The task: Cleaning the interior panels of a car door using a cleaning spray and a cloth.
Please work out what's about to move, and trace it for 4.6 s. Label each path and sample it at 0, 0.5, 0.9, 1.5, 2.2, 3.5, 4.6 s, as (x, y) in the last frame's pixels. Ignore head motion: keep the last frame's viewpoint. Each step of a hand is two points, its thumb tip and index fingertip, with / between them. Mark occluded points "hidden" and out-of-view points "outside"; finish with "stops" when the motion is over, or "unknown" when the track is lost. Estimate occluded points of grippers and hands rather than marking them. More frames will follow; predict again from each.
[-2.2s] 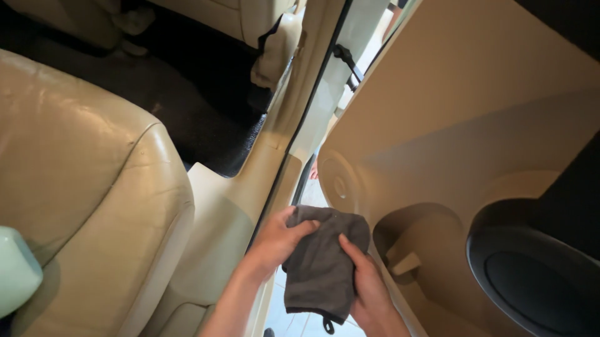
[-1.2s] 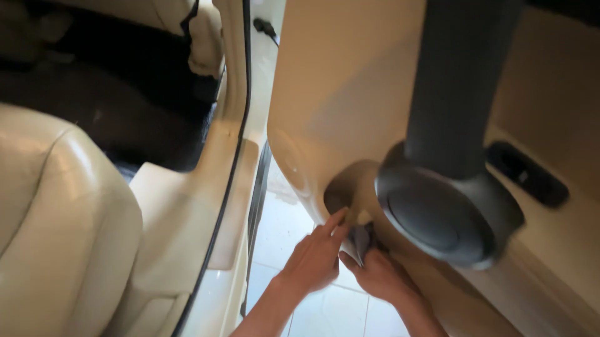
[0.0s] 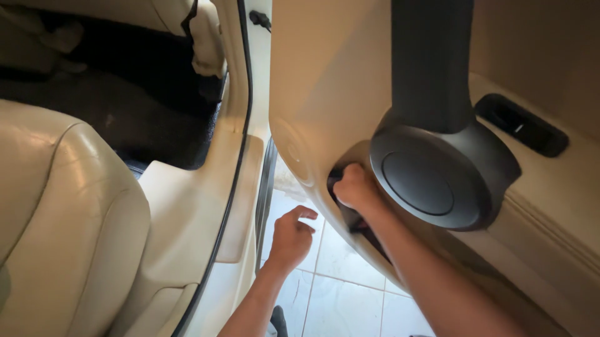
gray microfiber cloth: (341, 195) (339, 201) (351, 221) (356, 218) (350, 218) (329, 205) (328, 200)
left hand: (300, 230)/(314, 217) (300, 226)/(315, 213) (298, 217)/(312, 206) (305, 211)/(316, 181) (319, 209)/(320, 175) (326, 198)/(327, 195) (304, 209)/(315, 175)
right hand: (337, 187)/(337, 184) (323, 198)/(335, 204) (306, 206)/(345, 223) (314, 219)/(338, 211) (326, 218)/(343, 215) (314, 204)/(317, 191) (325, 195)/(325, 181)

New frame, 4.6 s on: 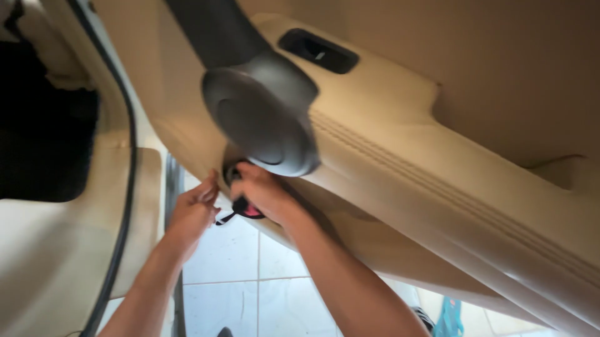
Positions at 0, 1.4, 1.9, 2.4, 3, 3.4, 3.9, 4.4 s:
gray microfiber cloth: (242, 195) (246, 170) (248, 156) (256, 160) (254, 153) (251, 128) (257, 159) (252, 131)
left hand: (213, 208)/(219, 173) (250, 172)/(231, 166) (252, 156)/(239, 156) (257, 158)/(246, 153) (253, 146)/(240, 146) (250, 126)/(237, 125) (252, 138)/(241, 135) (245, 124)/(235, 123)
right hand: (235, 190)/(236, 178) (256, 237)/(265, 188) (260, 233)/(260, 198) (261, 220)/(272, 179) (262, 220)/(269, 188) (266, 219)/(271, 195) (263, 222)/(270, 203) (261, 224)/(270, 207)

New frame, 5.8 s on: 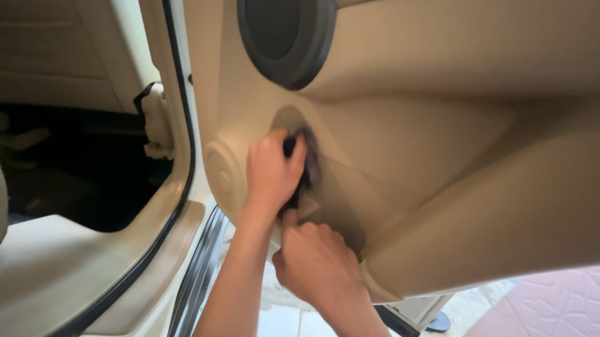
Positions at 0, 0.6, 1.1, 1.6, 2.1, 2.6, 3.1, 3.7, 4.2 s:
gray microfiber cloth: (302, 164) (392, 139) (378, 211) (431, 148) (355, 208) (339, 164) (292, 178) (292, 179) (305, 138)
left hand: (302, 140)/(290, 143) (393, 134)/(380, 117) (401, 192)/(384, 179) (444, 118)/(421, 118) (371, 184)/(351, 178) (335, 130)/(324, 137) (288, 147)/(275, 150) (292, 141)/(279, 144) (296, 110)/(285, 128)
right hand: (286, 254)/(296, 233) (287, 249)/(299, 253) (299, 294)/(300, 262) (294, 291)/(297, 255) (295, 299)/(299, 285) (296, 297)/(303, 286) (290, 299)/(295, 283) (285, 275)/(292, 251) (284, 261)/(297, 246)

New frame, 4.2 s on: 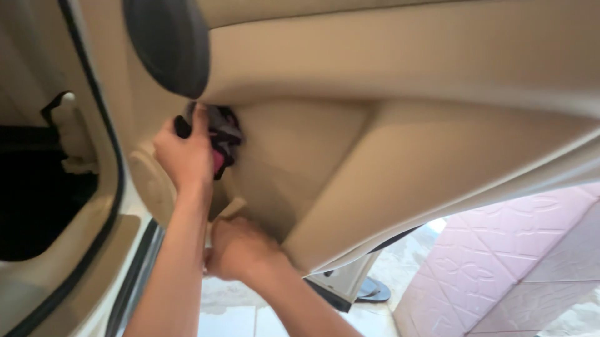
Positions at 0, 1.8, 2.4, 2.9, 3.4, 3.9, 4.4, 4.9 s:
gray microfiber cloth: (217, 136) outside outside outside (352, 17) (453, 267) outside outside
left hand: (201, 109)/(196, 128) outside outside outside outside unknown

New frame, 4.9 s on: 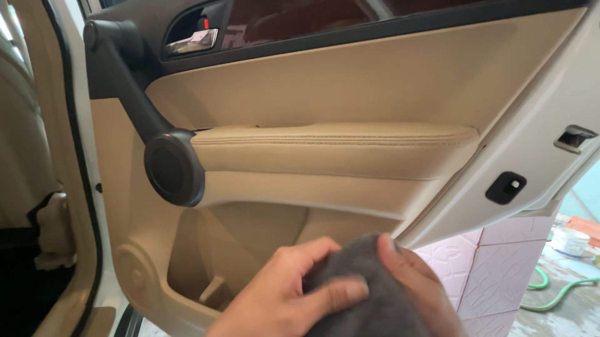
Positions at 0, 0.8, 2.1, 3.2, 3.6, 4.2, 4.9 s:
gray microfiber cloth: (361, 295) (377, 225) (317, 156) (361, 147) (253, 136) (273, 132) (427, 121)
left hand: (353, 275)/(351, 278) (270, 123)/(272, 123) (249, 124)/(265, 133) (197, 113)/(199, 109) (187, 110)/(205, 120) (194, 115)/(205, 118) (265, 87)/(259, 129)
right hand: (383, 245)/(354, 260) (369, 211)/(383, 196) (316, 186)/(317, 148) (347, 162)/(358, 135) (266, 165)/(256, 132) (282, 176)/(271, 125) (399, 139)/(428, 92)

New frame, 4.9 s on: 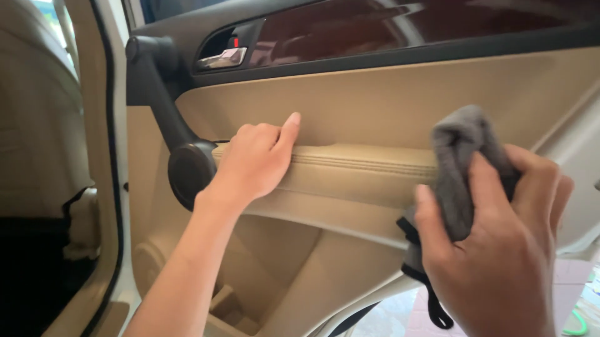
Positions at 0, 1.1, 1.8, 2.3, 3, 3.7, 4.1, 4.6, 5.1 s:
gray microfiber cloth: (459, 183) (319, 156) (229, 111) (220, 93) (195, 119) (183, 110) (171, 86) (183, 92) (179, 70)
left hand: (294, 118)/(282, 156) (227, 98)/(224, 112) (185, 102)/(218, 120) (196, 134)/(212, 138) (164, 87)/(174, 114) (165, 101)/(179, 106) (165, 68)/(151, 67) (161, 85)/(155, 90) (160, 53)/(183, 72)
right hand: (427, 195)/(464, 153) (327, 167)/(322, 151) (228, 120)/(227, 108) (216, 88)/(221, 84) (214, 108)/(214, 112) (200, 93)/(211, 92) (178, 65)/(184, 67) (195, 58)/(204, 67) (172, 49)/(185, 71)

